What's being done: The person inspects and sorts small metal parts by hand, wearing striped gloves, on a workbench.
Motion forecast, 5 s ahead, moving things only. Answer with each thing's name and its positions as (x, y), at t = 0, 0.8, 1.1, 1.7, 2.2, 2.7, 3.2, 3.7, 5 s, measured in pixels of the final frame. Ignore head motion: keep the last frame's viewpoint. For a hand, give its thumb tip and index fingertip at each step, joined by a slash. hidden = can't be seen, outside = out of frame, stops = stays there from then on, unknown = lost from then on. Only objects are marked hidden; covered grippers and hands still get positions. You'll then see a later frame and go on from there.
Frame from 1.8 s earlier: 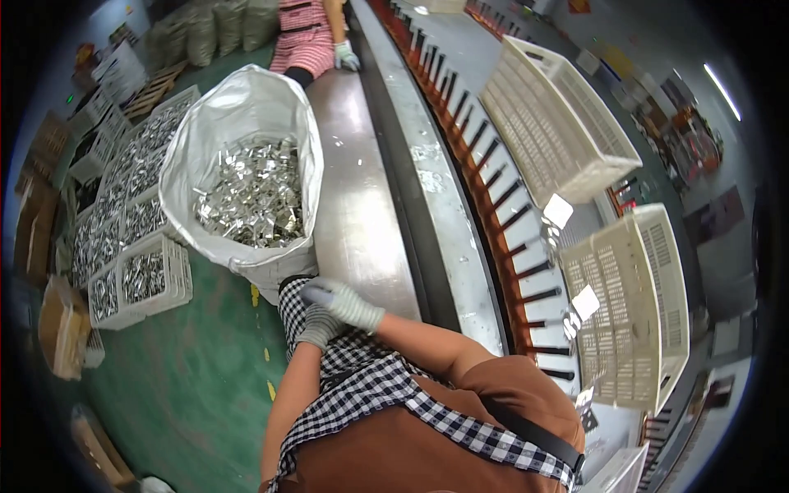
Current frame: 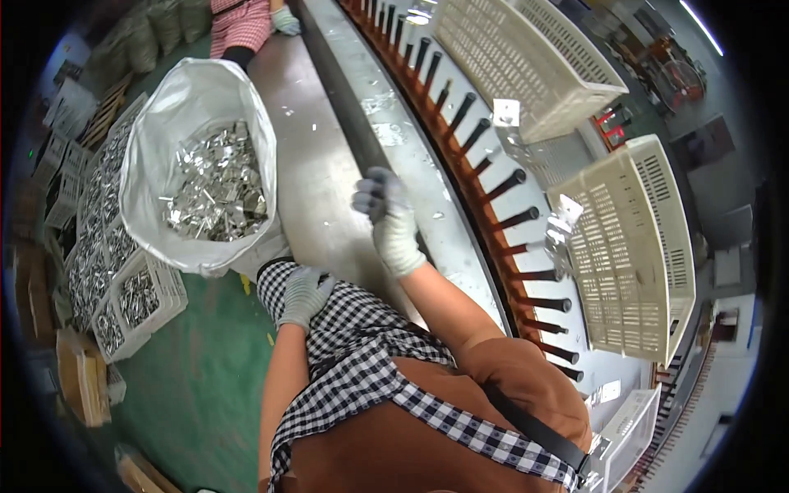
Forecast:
toothed metal bracket: hidden (492, 105) (493, 62) hidden hidden hidden hidden hidden hidden
toothed metal bracket: hidden hidden hidden hidden (581, 231) (581, 231) (458, 77) (224, 95) hidden
right hand: (389, 178)/(368, 172) (541, 139)/(492, 96) (516, 73)/(490, 48) (279, 221)/(285, 215) (304, 198)/(317, 176) (493, 166)/(469, 133) (466, 68)/(450, 70) (232, 125)/(232, 119) (350, 23)/(329, 23)

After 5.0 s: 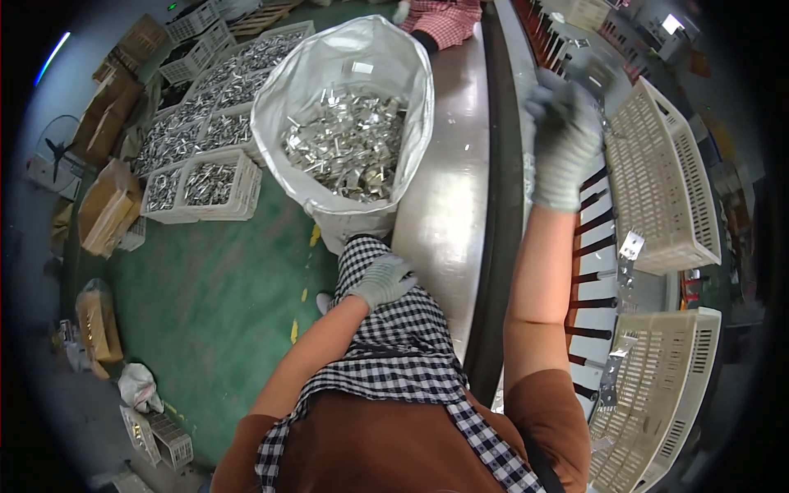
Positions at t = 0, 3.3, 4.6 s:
left hand: (413, 279)/(410, 272) (425, 269)/(424, 263) (405, 275)/(404, 267)
right hand: (575, 96)/(556, 83) (552, 31)/(530, 38) (606, 152)/(603, 142)

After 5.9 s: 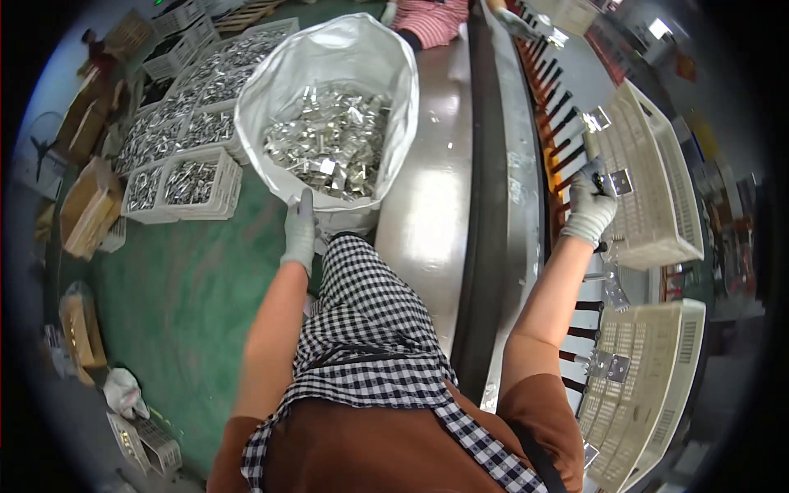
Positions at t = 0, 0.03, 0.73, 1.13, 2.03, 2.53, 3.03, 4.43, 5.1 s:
toothed metal bracket: hidden hidden hidden hidden (556, 93) (380, 49) hidden hidden hidden
toothed metal bracket: hidden hidden hidden hidden (579, 300) (579, 300) (585, 164) hidden hidden
toothed metal bracket: hidden hidden hidden hidden hidden (553, 451) (553, 451) (568, 109) hidden
left hand: (307, 198)/(311, 205) (299, 190)/(304, 199) (283, 188)/(288, 208) (307, 175)/(307, 199) (562, 78)/(558, 93) (358, 57)/(370, 70) (583, 144)/(562, 174) (609, 140)/(603, 134) (392, 86)/(405, 101)
right hand: (605, 175)/(602, 162) (600, 167)/(597, 155) (400, 135)/(406, 129) (457, 180)/(452, 180) (407, 190)/(410, 189) (403, 203)/(407, 200) (400, 200)/(398, 200) (408, 202)/(408, 202) (399, 205)/(400, 203)

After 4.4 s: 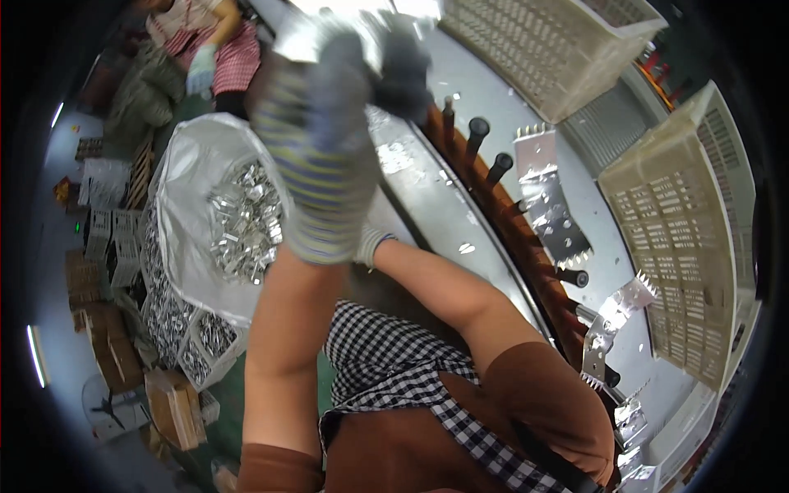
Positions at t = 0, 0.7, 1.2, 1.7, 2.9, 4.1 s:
toothed metal bracket: (611, 323) (611, 323) (494, 115) (477, 96) hidden hidden
toothed metal bracket: hidden hidden (643, 416) (643, 416) (387, 18) hidden
left hand: (343, 54)/(356, 37) (204, 207)/(228, 197) (461, 113)/(490, 160) (500, 206)/(512, 167) (410, 57)/(421, 48) (371, 294)/(368, 284)
right hand: (332, 238)/(337, 232) (326, 249)/(330, 240) (322, 252)/(319, 248) unknown

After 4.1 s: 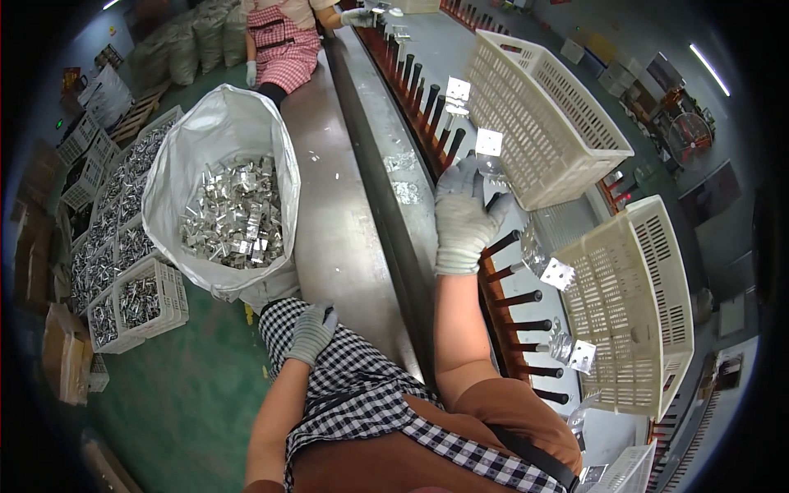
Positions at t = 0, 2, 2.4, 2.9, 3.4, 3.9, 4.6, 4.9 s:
toothed metal bracket: hidden hidden (532, 222) (504, 169) (220, 106) hidden hidden hidden
toothed metal bracket: hidden hidden hidden hidden (556, 290) (556, 290) (495, 153) (457, 40)
right hand: (511, 193)/(479, 162) (239, 115)/(254, 125) (349, 195)/(334, 196) (495, 157)/(483, 147) (245, 127)/(257, 126) (439, 197)/(425, 188) (492, 156)/(471, 157) (447, 48)/(412, 45)

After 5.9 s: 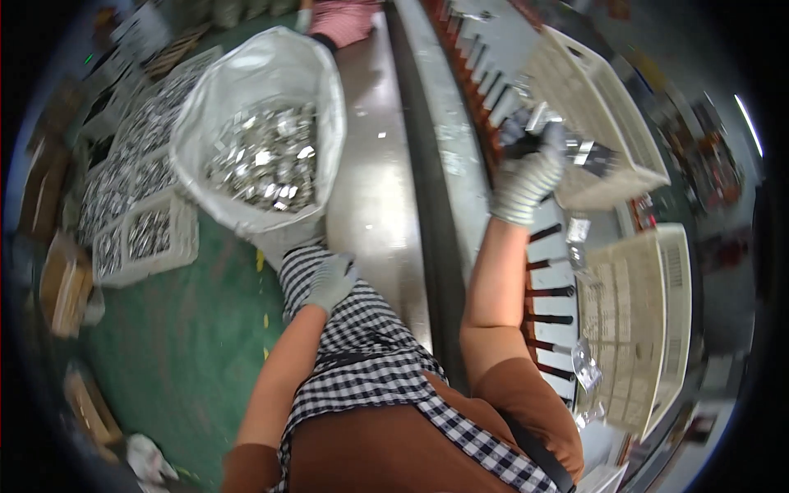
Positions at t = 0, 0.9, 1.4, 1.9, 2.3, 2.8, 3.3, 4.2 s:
toothed metal bracket: hidden (575, 234) (590, 150) hidden hidden hidden hidden hidden
toothed metal bracket: hidden hidden hidden hidden (574, 245) (566, 181) (373, 44) hidden
right hand: (559, 125)/(538, 112) (533, 211)/(522, 187) (578, 116)/(550, 105) (335, 214)/(338, 213) (515, 211)/(508, 192) (552, 156)/(533, 153) (354, 82)/(361, 72) (565, 167)/(545, 151)

